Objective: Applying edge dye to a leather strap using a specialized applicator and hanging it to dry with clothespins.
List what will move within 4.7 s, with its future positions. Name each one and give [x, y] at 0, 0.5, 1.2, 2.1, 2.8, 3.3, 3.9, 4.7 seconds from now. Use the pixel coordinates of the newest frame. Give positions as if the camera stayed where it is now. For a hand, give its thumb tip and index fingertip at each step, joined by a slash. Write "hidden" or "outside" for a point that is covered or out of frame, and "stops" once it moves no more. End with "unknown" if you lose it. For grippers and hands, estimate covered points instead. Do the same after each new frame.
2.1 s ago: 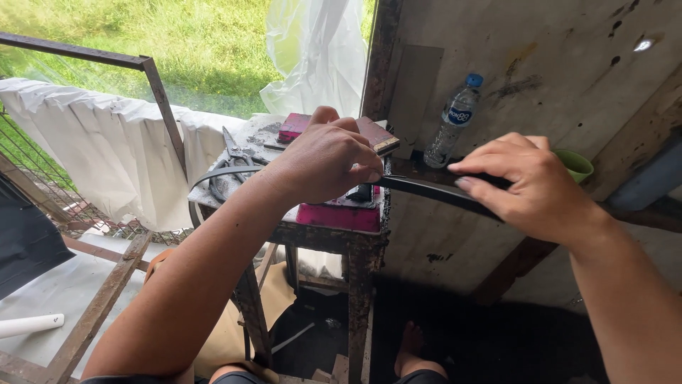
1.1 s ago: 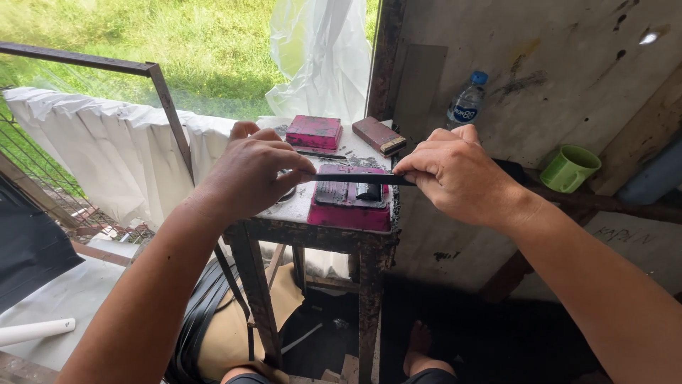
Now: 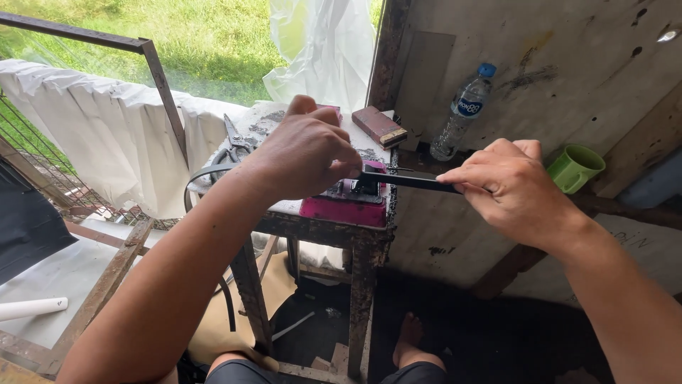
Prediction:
black leather strap: [384, 178] [406, 179] [363, 173] [358, 174] [405, 181] [408, 186] [406, 189] [327, 166]
left hand: [364, 178]/[361, 175] [386, 169]/[375, 180] [333, 171]/[337, 171] [331, 171]/[329, 173] [381, 173]/[375, 181] [382, 174]/[381, 183] [394, 183]/[389, 188] [282, 164]/[281, 161]
right hand: [460, 185]/[441, 187] [476, 185]/[457, 181] [432, 167]/[416, 170] [447, 176]/[428, 181] [494, 189]/[477, 186] [495, 192]/[467, 191] [439, 183]/[420, 184] [416, 177]/[398, 173]

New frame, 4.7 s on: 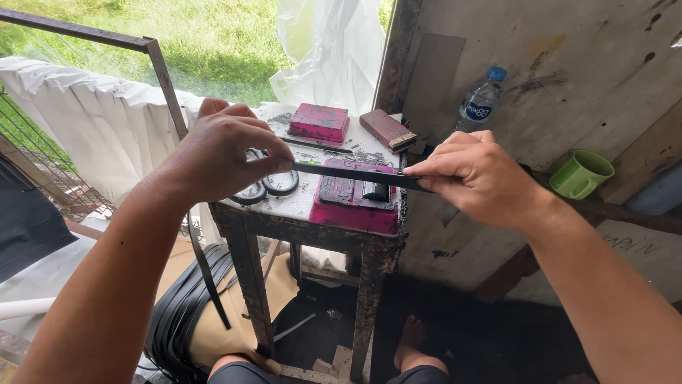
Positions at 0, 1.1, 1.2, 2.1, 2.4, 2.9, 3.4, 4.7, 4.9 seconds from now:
black leather strap: [336, 172] [392, 182] [400, 184] [434, 191] [437, 196] [385, 179] [340, 168] [334, 171] [342, 172]
left hand: [290, 169]/[289, 166] [360, 180]/[359, 173] [369, 180]/[367, 174] [418, 184]/[412, 186] [425, 190]/[423, 193] [312, 194]/[318, 175] [260, 167]/[268, 161] [257, 160]/[259, 155] [270, 163]/[272, 158]
right hand: [426, 184]/[408, 179] [484, 195]/[469, 193] [492, 196]/[477, 193] [512, 196]/[482, 195] [467, 197]/[443, 184] [481, 183]/[453, 176] [430, 179]/[409, 178] [415, 186]/[393, 183] [430, 187]/[408, 188]

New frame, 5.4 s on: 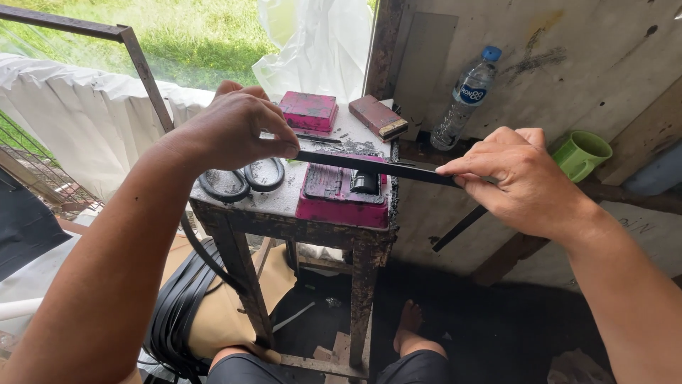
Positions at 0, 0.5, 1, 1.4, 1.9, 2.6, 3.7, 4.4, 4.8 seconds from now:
black leather strap: [368, 165] [408, 170] [433, 175] [428, 177] [430, 158] [420, 165] [354, 152] [356, 152] [355, 157]
black-handled metal scissors: [238, 176] [238, 176] [238, 176] [238, 176] [238, 176] [238, 176] [221, 166] [204, 172] [198, 186]
left hand: [296, 156]/[297, 154] [341, 164]/[341, 161] [370, 168]/[367, 163] [362, 155]/[364, 152] [364, 141]/[371, 138] [389, 155]/[386, 156] [203, 143]/[228, 142] [191, 170]/[199, 159] [199, 180]/[205, 169]
right hand: [460, 180]/[441, 178] [504, 188]/[487, 184] [530, 192]/[516, 188] [530, 202]/[510, 190] [521, 196]/[490, 203] [471, 176]/[451, 165] [491, 183]/[471, 179] stops

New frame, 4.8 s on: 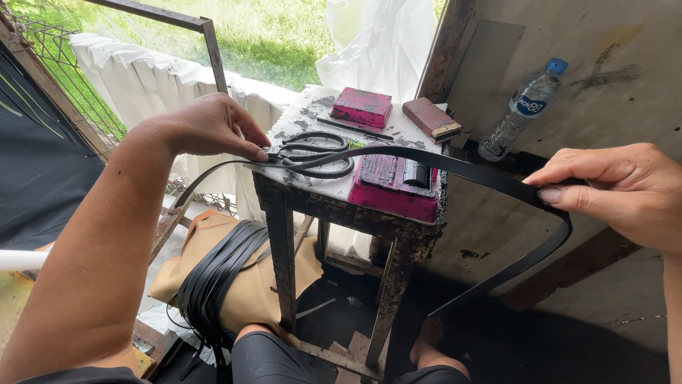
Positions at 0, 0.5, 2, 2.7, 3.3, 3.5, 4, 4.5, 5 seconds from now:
black leather strap: [410, 154] [404, 161] [417, 159] [428, 166] [474, 177] [490, 181] [505, 191] [499, 181] [493, 182]
left hand: [264, 159]/[269, 150] [257, 160]/[263, 154] [341, 142]/[344, 142] [358, 150]/[360, 152] [409, 161]/[409, 158] [421, 163]/[419, 163] [443, 166]/[439, 170] [457, 163]/[452, 166] [470, 168]/[471, 164]
right hand: [547, 193]/[526, 185] [543, 191]/[522, 184] [497, 178]/[481, 171] [508, 183]/[493, 180] [568, 199]/[553, 194] [580, 207]/[567, 199] [585, 216]/[570, 210] [567, 214]/[536, 215] [524, 170]/[499, 173]

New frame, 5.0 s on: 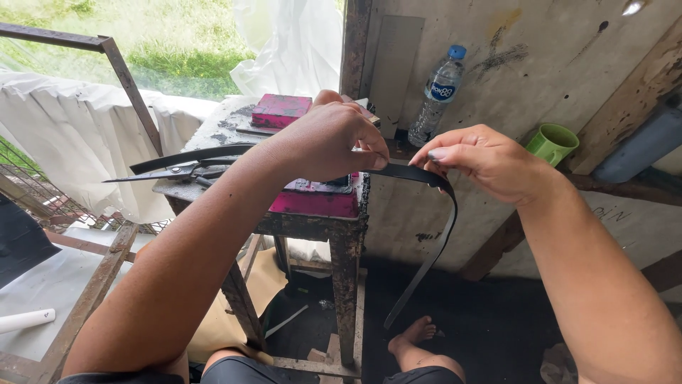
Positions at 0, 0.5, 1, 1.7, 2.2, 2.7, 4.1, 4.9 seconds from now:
black leather strap: [410, 173] [376, 164] [337, 158] [324, 163] [372, 166] [409, 171] [335, 156] [343, 166]
left hand: [385, 163]/[387, 159] [320, 158]/[325, 155] [268, 152]/[274, 149] [261, 158]/[267, 159] [307, 163]/[310, 161] [346, 167]/[348, 165] [270, 139]/[272, 142] [278, 156]/[278, 160]
right hand: [436, 157]/[417, 163] [425, 163]/[410, 160] [401, 166]/[386, 156] [392, 166]/[377, 165] [440, 172]/[424, 167] [476, 176]/[464, 171] [405, 171]/[390, 159] [415, 174]/[397, 167]

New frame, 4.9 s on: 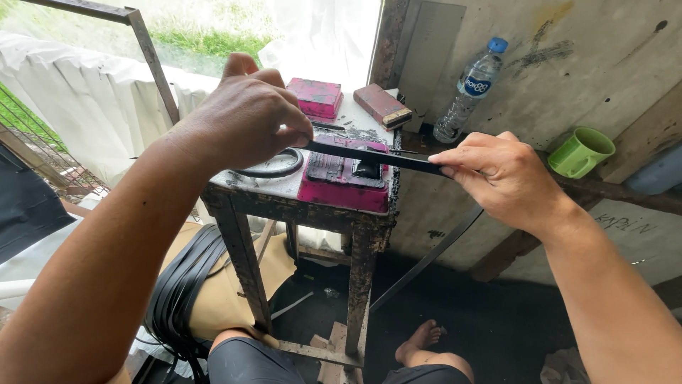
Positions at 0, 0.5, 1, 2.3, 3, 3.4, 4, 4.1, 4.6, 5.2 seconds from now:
black leather strap: [375, 157] [427, 164] [458, 169] [462, 157] [363, 142] [335, 141] [364, 153] [374, 154] [424, 158] [444, 163]
left hand: [309, 141]/[309, 146] [362, 152]/[359, 151] [393, 154]/[388, 156] [412, 137]/[416, 137] [271, 126]/[279, 130] [251, 129]/[255, 129] [285, 144]/[288, 142] [295, 147]/[298, 141] [346, 153]/[347, 148] [351, 155]/[352, 152]
right hand: [449, 170]/[431, 162] [496, 175]/[482, 167] [527, 183]/[514, 175] [503, 164]/[481, 158] [449, 155]/[432, 149] [422, 151]/[404, 145] [456, 161]/[434, 158] [464, 162]/[444, 159] [516, 169]/[498, 167] [548, 175]/[530, 170]

